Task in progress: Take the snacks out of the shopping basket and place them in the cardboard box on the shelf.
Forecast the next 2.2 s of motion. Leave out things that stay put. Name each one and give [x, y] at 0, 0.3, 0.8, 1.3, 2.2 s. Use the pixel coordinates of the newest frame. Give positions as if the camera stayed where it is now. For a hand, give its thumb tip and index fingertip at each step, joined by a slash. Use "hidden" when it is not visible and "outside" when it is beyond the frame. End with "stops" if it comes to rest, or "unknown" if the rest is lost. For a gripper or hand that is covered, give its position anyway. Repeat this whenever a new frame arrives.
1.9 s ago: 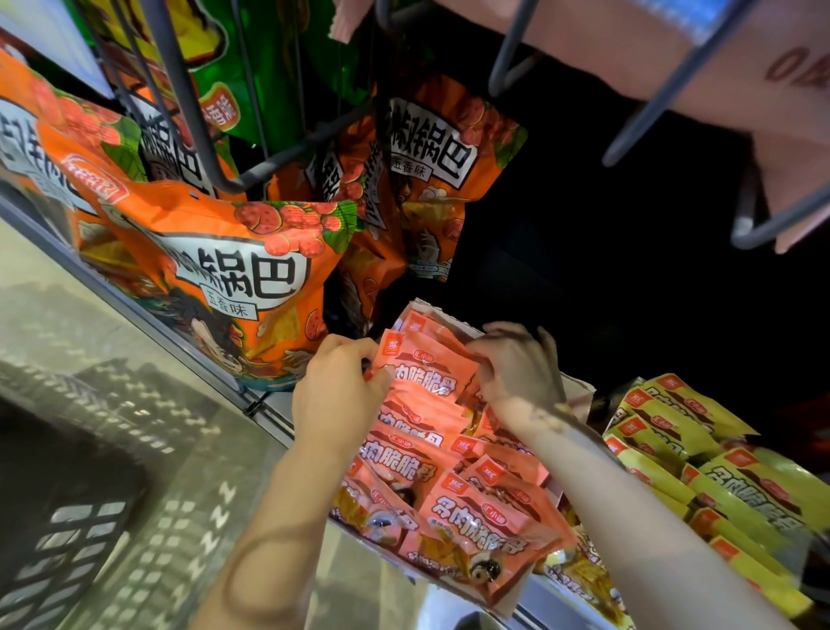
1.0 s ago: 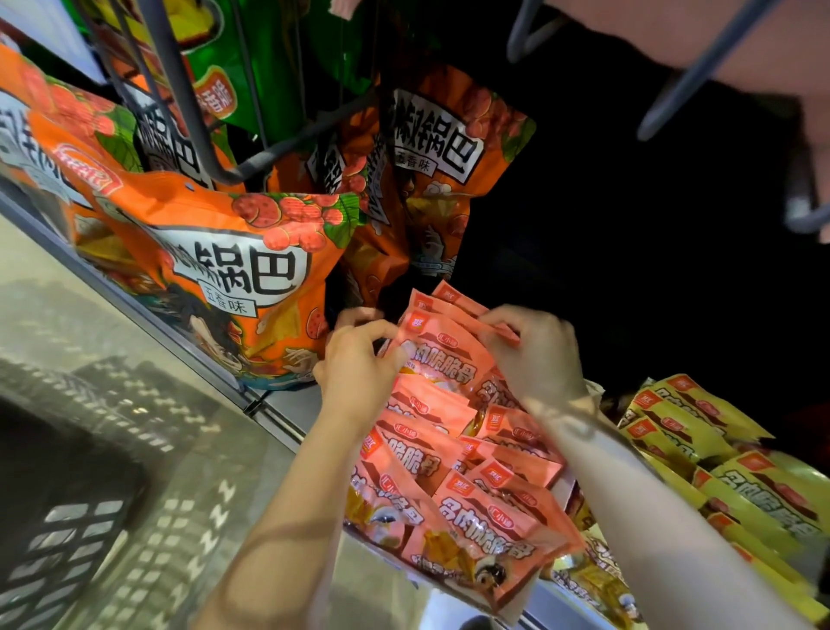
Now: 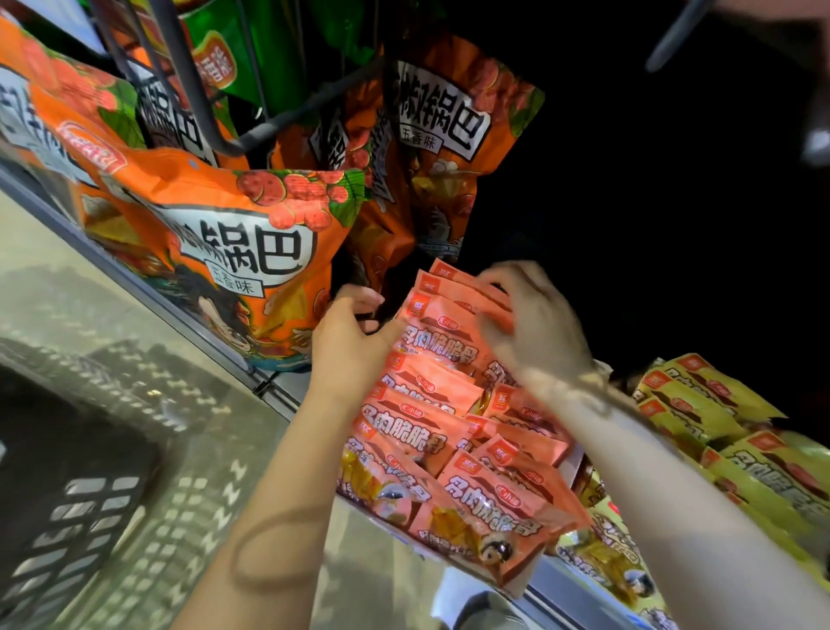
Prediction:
left hand: [403, 311]/[380, 296] [376, 346]/[374, 345] [377, 372]/[384, 383] [392, 412]/[386, 396] [323, 443]/[356, 410]
right hand: [481, 311]/[477, 281] [464, 348]/[451, 337] [427, 380]/[426, 389] [446, 368]/[455, 367] [447, 364]/[447, 361]

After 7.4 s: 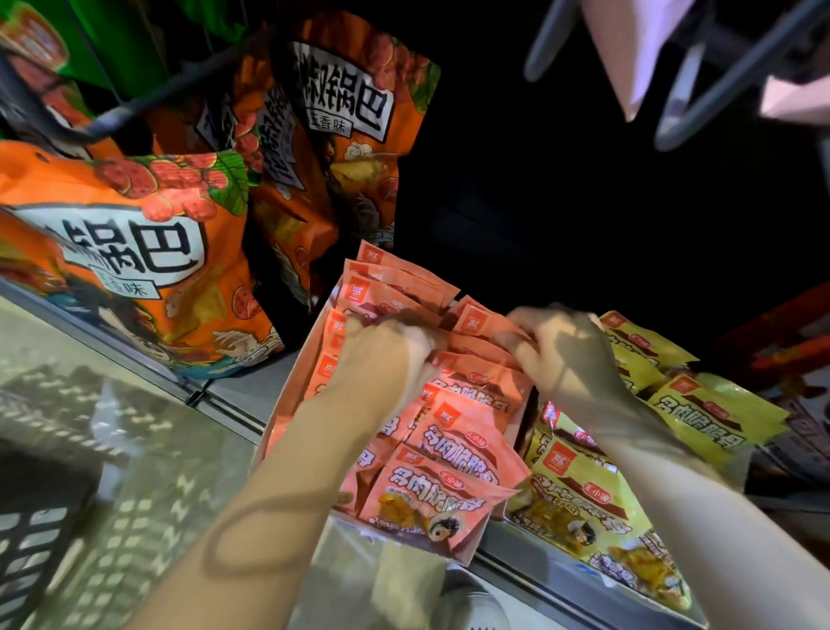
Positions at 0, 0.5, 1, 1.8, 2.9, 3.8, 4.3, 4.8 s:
bunch of pink snack packets: [486, 333] [496, 321] [499, 337] [499, 331] [505, 320] stops
pink snack packet: [464, 444] [464, 444] [464, 444] [464, 444] [464, 444] [464, 444] [460, 451] [470, 426]
left hand: [442, 355]/[433, 343] [448, 341]/[454, 337] [448, 346]/[467, 345] [427, 330]/[431, 302] [413, 339]/[421, 335] [469, 408]/[453, 403] [443, 411]/[428, 411] [448, 380]/[439, 377]

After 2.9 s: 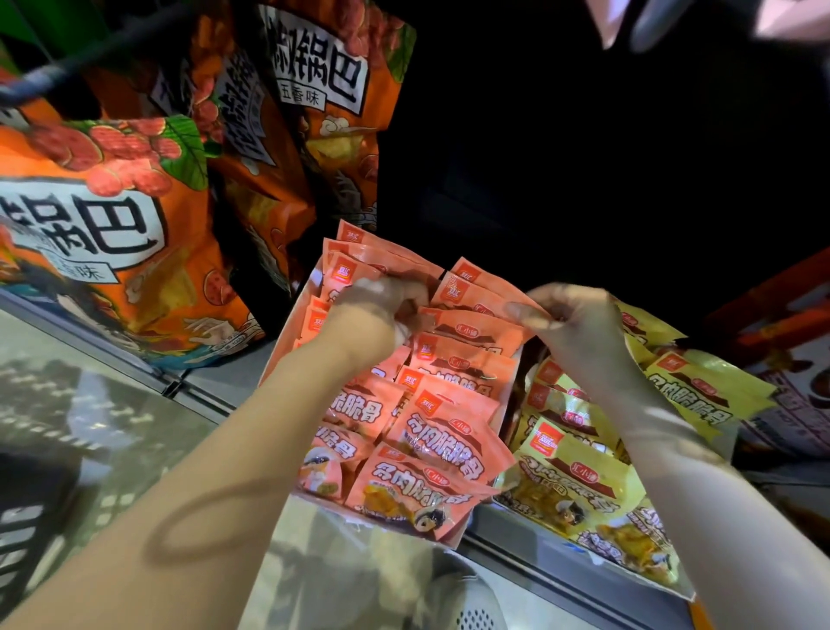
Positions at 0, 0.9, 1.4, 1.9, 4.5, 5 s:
pink snack packet: [449, 438] [449, 438] [446, 435] [455, 410] stops
left hand: [397, 323]/[405, 319] [453, 391]/[438, 386] [428, 396]/[412, 396] [433, 363]/[423, 361] [445, 360]/[444, 317] [437, 350]/[444, 325]
right hand: [502, 307]/[507, 308] [476, 396]/[470, 360] [455, 397]/[458, 389] [465, 358]/[482, 362] unknown

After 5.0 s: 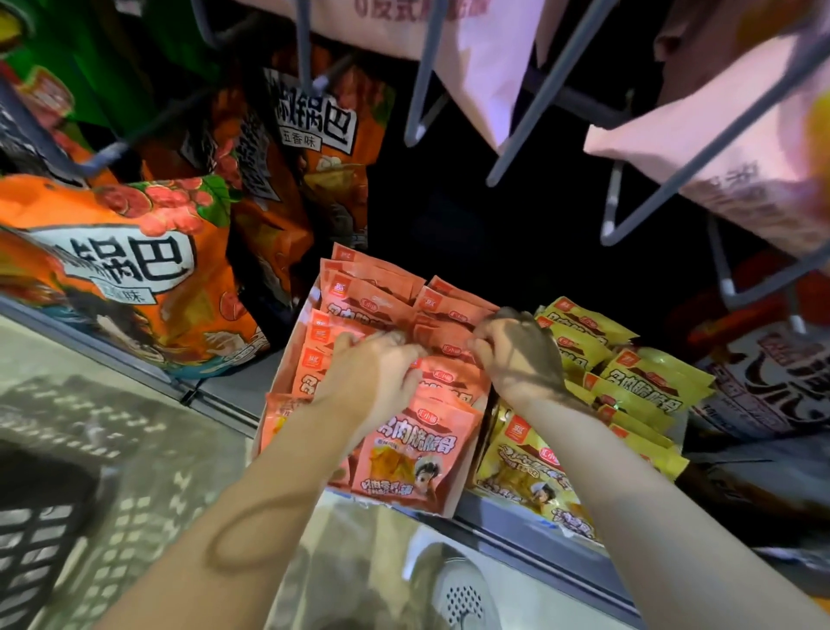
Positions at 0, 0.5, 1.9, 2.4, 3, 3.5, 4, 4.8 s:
left hand: [423, 354]/[429, 332] [380, 374]/[371, 364] [336, 369]/[325, 338] [329, 350]/[320, 337] [332, 279]/[326, 266] [299, 284]/[308, 275] [289, 278]/[288, 272] [285, 488]/[291, 427]
right hand: [470, 331]/[473, 328] [470, 361]/[477, 342] unknown

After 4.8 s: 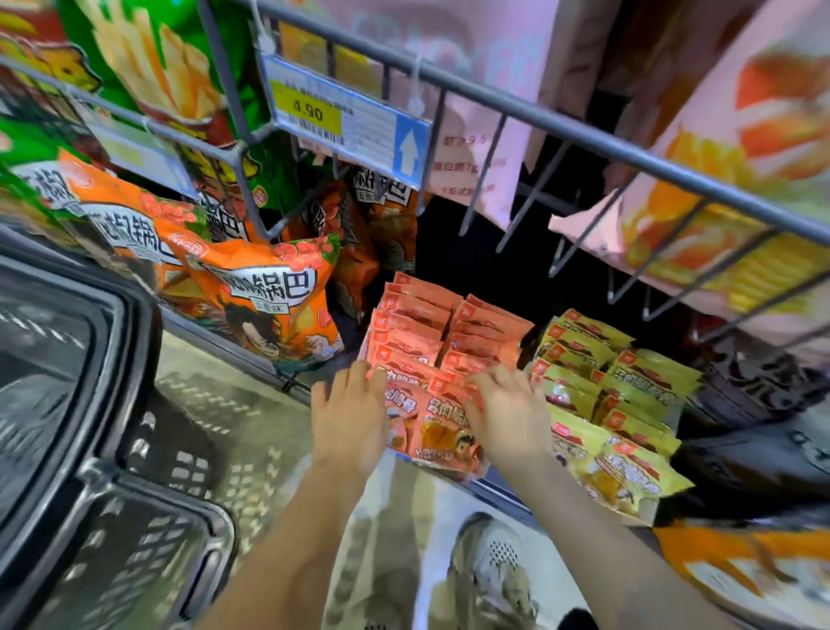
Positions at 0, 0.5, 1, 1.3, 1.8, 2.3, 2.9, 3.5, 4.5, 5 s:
cardboard box of pink snack packets: [434, 377] [434, 377] [434, 377] [434, 377] [434, 377] [432, 374] [433, 337] stops
left hand: [366, 443]/[370, 400] [398, 422]/[383, 362] [396, 444]/[389, 376] [393, 447]/[385, 374] [363, 543]/[383, 444] [351, 550]/[378, 441] [377, 434]/[387, 377] [401, 451]/[411, 390] [470, 424]/[463, 383] [473, 438]/[462, 398]
right hand: [463, 417]/[470, 395] [426, 353]/[423, 347] [412, 348]/[402, 348] [437, 344]/[426, 330] [445, 553]/[438, 472] [414, 553]/[440, 470] [427, 490]/[446, 425] [482, 358]/[489, 352] [469, 349]/[478, 340] [482, 341]/[481, 329]

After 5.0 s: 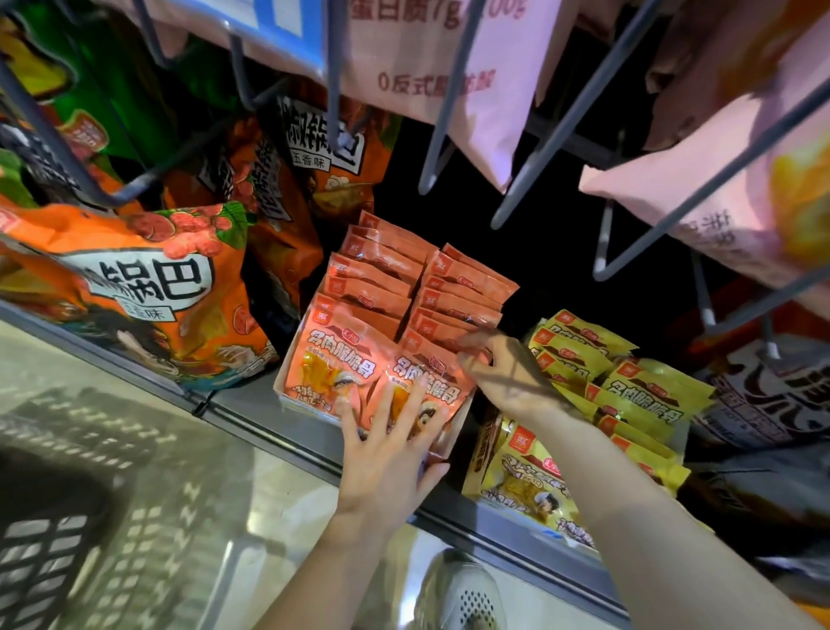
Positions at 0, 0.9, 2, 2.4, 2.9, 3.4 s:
cardboard box of yellow snack packets: [581, 435] [581, 435] [575, 433] [566, 464] [581, 489] [558, 485]
left hand: [442, 472]/[430, 420] [401, 505]/[425, 434] [505, 543]/[530, 484] outside/[471, 571] [491, 529]/[487, 517] [525, 415]/[515, 389]
right hand: [455, 351]/[454, 335] [619, 478]/[609, 417] [598, 596]/[598, 530] outside/[586, 573] [632, 569]/[632, 543] [584, 428]/[564, 401]

